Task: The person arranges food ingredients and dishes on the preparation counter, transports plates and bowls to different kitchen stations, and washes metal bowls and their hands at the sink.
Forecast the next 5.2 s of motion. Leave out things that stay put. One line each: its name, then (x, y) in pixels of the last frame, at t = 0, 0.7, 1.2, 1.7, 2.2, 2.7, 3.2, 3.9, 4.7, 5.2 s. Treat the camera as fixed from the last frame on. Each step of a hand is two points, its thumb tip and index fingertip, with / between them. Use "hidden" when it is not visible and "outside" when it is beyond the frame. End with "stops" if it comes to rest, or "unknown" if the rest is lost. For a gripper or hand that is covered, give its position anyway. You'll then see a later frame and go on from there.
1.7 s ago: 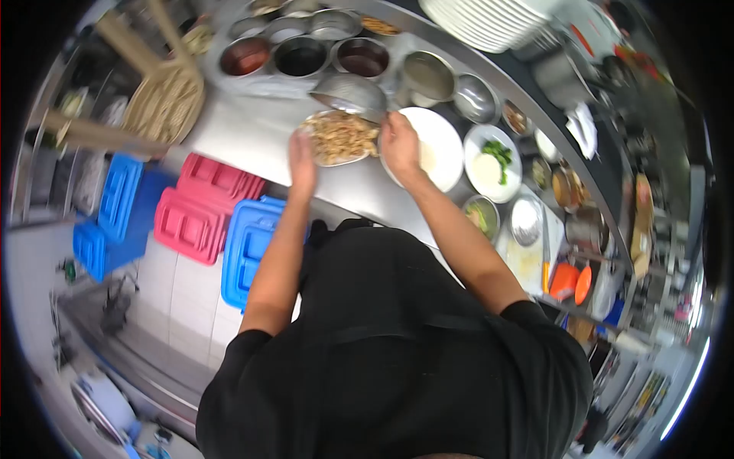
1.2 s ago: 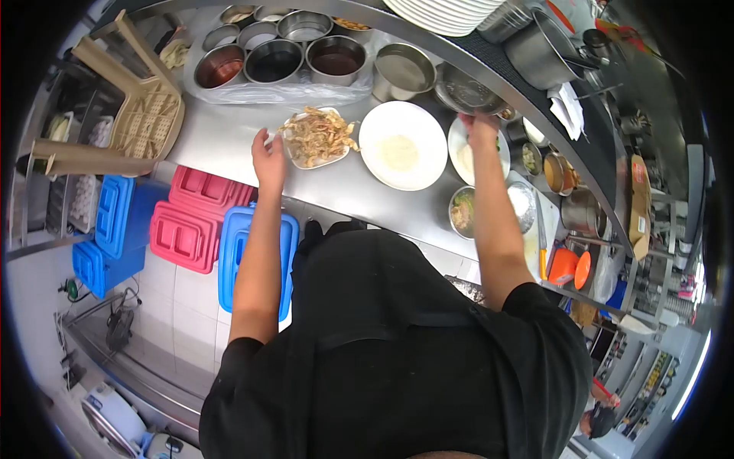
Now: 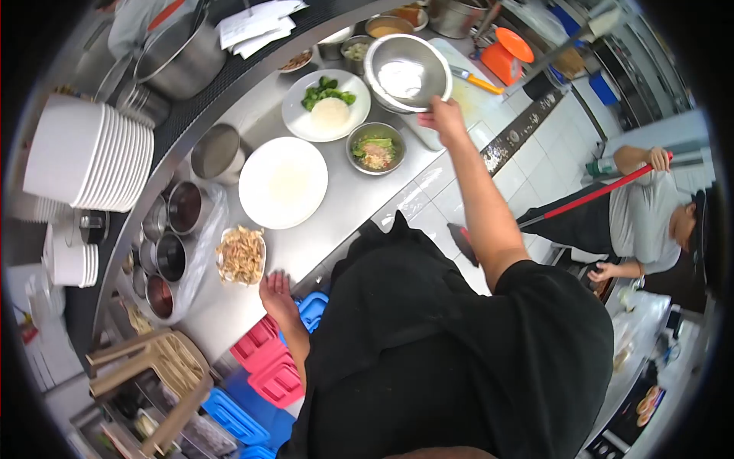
large steel mixing bowl: (407, 73) (464, 88) stops
round metal sieve with white powder: hidden (417, 88) (467, 80) (463, 89) stops
small plate of fried strips: (241, 255) (252, 251) (249, 273) (319, 154) (302, 77) (251, 89) (265, 90) stops
left hand: (261, 282)/(266, 274) (252, 277)/(258, 269) (253, 303)/(255, 294) (299, 202)/(301, 195) (290, 109)/(291, 108) (255, 109)/(248, 110) (269, 112)/(256, 110) (457, 82)/(445, 59) (519, 87)/(509, 61) (505, 98)/(492, 72)
right hand: (432, 96)/(428, 101) (422, 102)/(421, 111) (481, 96)/(477, 102) (504, 109)/(498, 121) (507, 112)/(503, 121) (510, 121)/(508, 128) (514, 119)/(509, 127) (533, 123)/(529, 129) (549, 122)/(547, 124) (530, 129)/(526, 133)

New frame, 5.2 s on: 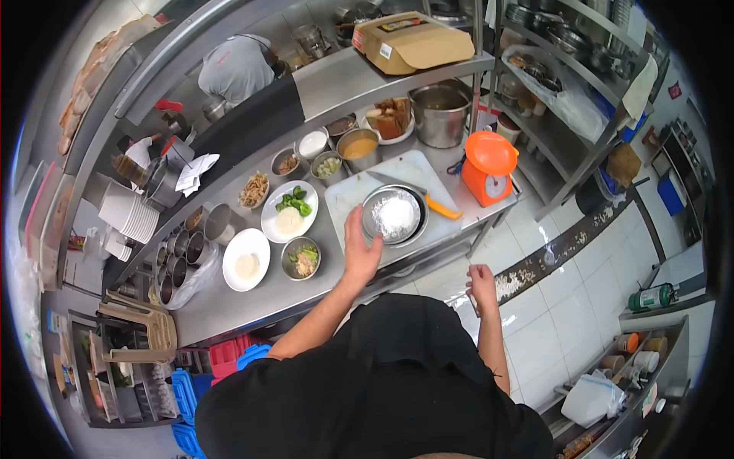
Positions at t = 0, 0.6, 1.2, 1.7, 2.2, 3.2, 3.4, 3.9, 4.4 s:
white plate of pork belly slabs: (389, 118) (389, 118) (389, 118) (389, 118) (392, 136) hidden hidden hidden (377, 121)
left hand: (378, 236)/(360, 207) (391, 241)/(376, 214) (409, 239)/(397, 208) (352, 234)/(333, 213) (298, 229)/(280, 219) (314, 200)/(301, 185) (316, 204)/(303, 189) (325, 205)/(314, 189) (336, 193)/(324, 175)
right hand: (472, 266)/(470, 270) (473, 266)/(471, 271) (488, 257)/(485, 264) (432, 161)/(431, 164) (397, 131)/(395, 132) (392, 104)/(392, 107) (387, 124)/(389, 122) (380, 112)/(383, 113) (387, 119)/(387, 124)

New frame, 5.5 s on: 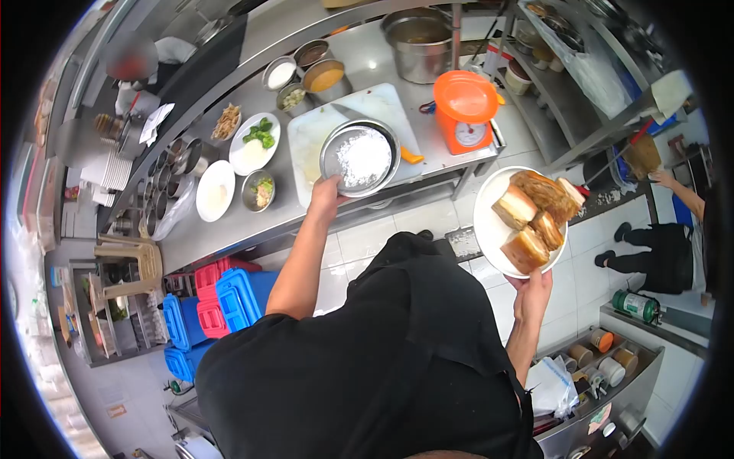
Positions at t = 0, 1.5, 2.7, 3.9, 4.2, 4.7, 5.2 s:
large steel mixing bowl: (360, 157) (621, 204) (683, 191) (695, 165) (693, 149) (698, 150) hidden
round metal sieve with white powder: (357, 160) (621, 204) (684, 191) (696, 166) (694, 149) hidden hidden
white plate of pork belly slabs: (523, 220) (670, 295) (706, 250) hidden hidden hidden hidden
left hand: (340, 176)/(344, 173) (622, 200)/(615, 197) (686, 187)/(682, 184) (697, 165)/(694, 162) (696, 150)/(693, 147) unknown
right hand: (534, 263)/(536, 247) (653, 316)/(655, 312) (701, 265)/(700, 263) unknown

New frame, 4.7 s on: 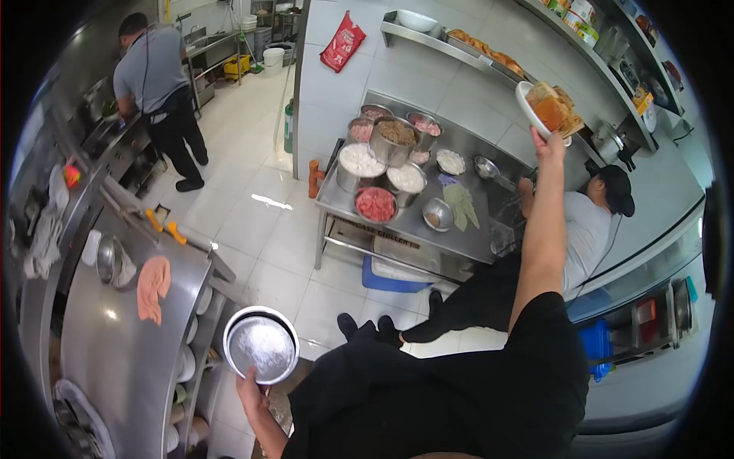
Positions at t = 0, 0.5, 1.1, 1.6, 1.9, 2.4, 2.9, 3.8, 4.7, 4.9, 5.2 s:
large steel mixing bowl: (262, 343) (299, 263) (331, 237) (353, 210) (393, 181) (451, 169) (447, 183) hidden hidden hidden hidden
round metal sieve with white powder: (260, 348) (298, 266) (332, 240) (352, 214) (393, 185) (453, 171) (449, 185) hidden hidden hidden hidden
white plate of pork belly slabs: (546, 112) (567, 105) (560, 97) (551, 87) (551, 87) (551, 87) (551, 87) hidden hidden hidden hidden
left hand: (253, 367)/(246, 358) (289, 281)/(283, 277) (319, 250)/(315, 249) (336, 221)/(331, 222) (383, 184)/(372, 182) (364, 231)/(360, 230) (313, 421)/(312, 427) outside outside outside outside
right hand: (551, 128)/(552, 123) (570, 111)/(567, 109) (567, 101)/(563, 101) (506, 102)/(501, 107) (412, 187)/(412, 185) (462, 184)/(462, 182) (462, 195)/(468, 192) (199, 410)/(206, 402) outside outside outside

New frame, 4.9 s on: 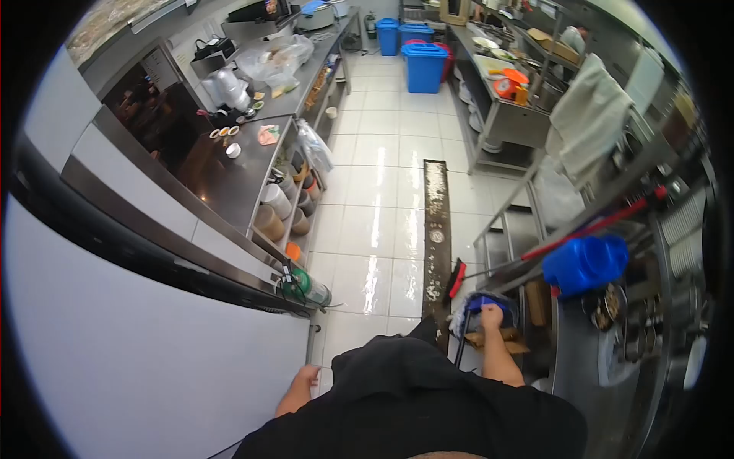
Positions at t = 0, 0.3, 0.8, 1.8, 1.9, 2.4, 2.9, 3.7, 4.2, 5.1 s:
small plate of fried strips: hidden hidden hidden (517, 54) (517, 54) (517, 54) (517, 54) (516, 52) (499, 36) (341, 46)
left hand: (322, 368)/(321, 369) (335, 272)/(335, 274) (351, 242)/(350, 246) (385, 101)/(382, 106) (380, 108)/(377, 113) (387, 93)/(385, 97) (399, 63)/(397, 66) (410, 53)/(408, 56) (401, 69)/(400, 73) (383, 109)/(385, 113)
right hand: (484, 304)/(484, 308) (487, 264)/(494, 259) (462, 161)/(469, 160) (464, 129)/(466, 133) (456, 98)/(456, 101) (465, 35)/(464, 36) (504, 45)/(501, 44) (511, 51)/(510, 51) (496, 43)/(496, 43) (351, 44)/(351, 45)

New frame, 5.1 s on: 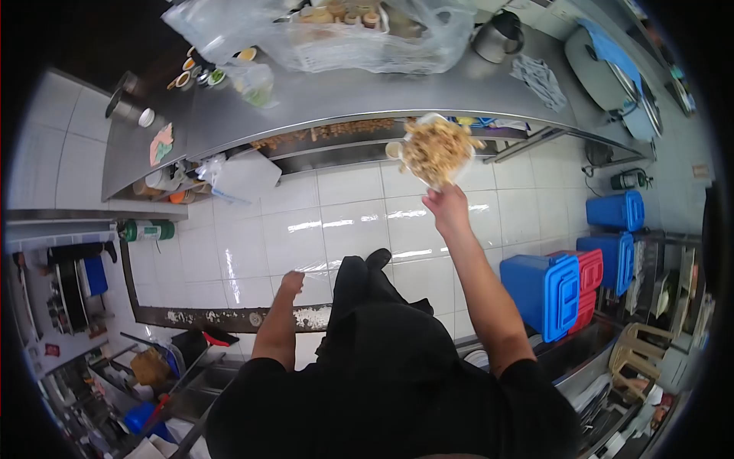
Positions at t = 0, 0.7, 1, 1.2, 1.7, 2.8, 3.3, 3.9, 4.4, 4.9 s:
small plate of fried strips: (437, 149) (312, 88) (312, 88) (312, 88) hidden hidden hidden hidden hidden hidden
small steel bowl: outside outside outside outside outside outside outside (443, 457) outside outside
white plate with rice and broccoli: (489, 456) (489, 456) (489, 456) (489, 456) (489, 456) (489, 456) (494, 455) outside outside outside
left hand: (306, 275)/(305, 277) (320, 299)/(321, 301) (335, 264)/(335, 268) (377, 236)/(373, 238) (532, 302)/(529, 295) (548, 419)/(552, 423) (512, 443)/(511, 442) (495, 458)/(495, 456) outside outside
right hand: (442, 180)/(437, 181) (360, 161)/(357, 158) (474, 278)/(475, 276) (526, 342)/(527, 341) outside outside outside (454, 454)/(455, 456) (450, 457)/(450, 458) outside

